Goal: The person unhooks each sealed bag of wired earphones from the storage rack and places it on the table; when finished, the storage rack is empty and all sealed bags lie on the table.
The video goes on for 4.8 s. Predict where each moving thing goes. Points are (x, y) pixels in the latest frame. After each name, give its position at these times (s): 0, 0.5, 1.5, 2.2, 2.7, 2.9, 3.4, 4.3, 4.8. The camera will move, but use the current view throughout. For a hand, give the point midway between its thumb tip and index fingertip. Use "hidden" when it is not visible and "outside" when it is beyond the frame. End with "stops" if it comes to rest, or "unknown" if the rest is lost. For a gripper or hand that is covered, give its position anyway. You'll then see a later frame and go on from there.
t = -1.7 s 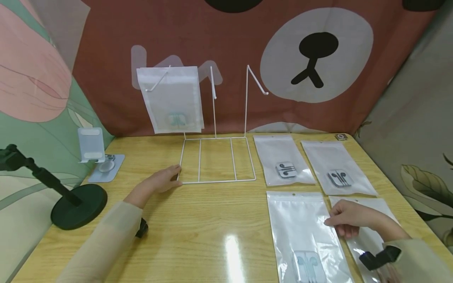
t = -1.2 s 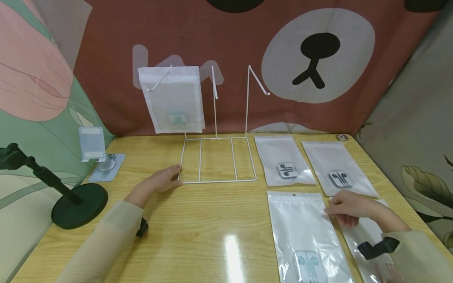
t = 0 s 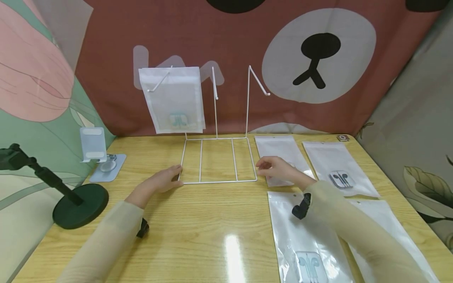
sealed bag of teal earphones: (174, 101) (174, 101) (174, 101) (174, 101) (175, 102) (173, 103) (171, 107) (167, 117) (162, 125)
right hand: (259, 171) (248, 180) stops

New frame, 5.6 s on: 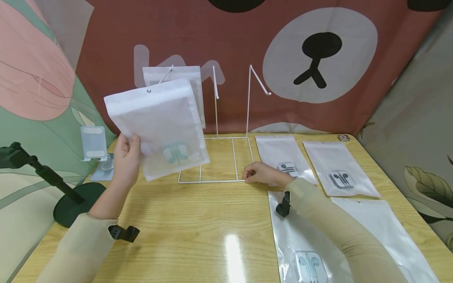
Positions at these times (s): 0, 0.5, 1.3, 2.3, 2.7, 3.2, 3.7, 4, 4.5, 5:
sealed bag of teal earphones: (160, 130) (168, 141) (220, 216) (223, 232) (230, 233) stops
left hand: (139, 131) (149, 142) (201, 199) (201, 224) (202, 229) (201, 230) (188, 199) (179, 164) (168, 118) (159, 103)

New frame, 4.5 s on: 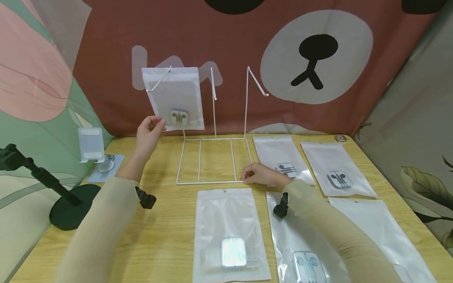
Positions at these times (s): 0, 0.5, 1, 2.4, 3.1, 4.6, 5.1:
sealed bag of gray earphones: (175, 100) (175, 100) (174, 99) (172, 102) (174, 106) (158, 129) (153, 135)
left hand: (166, 119) (157, 104) (153, 100) (158, 100) (154, 97) (135, 120) (128, 129)

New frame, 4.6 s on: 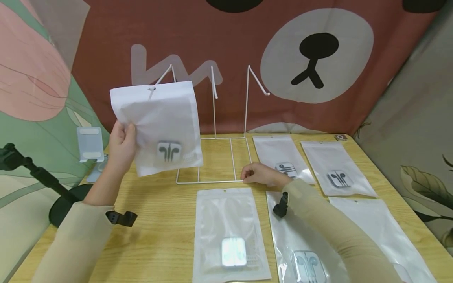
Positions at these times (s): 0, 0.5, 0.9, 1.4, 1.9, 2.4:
sealed bag of gray earphones: (159, 129) (153, 135) (152, 163) (152, 201) (157, 224) hidden
left hand: (135, 120) (128, 128) (127, 152) (131, 182) (141, 205) unknown

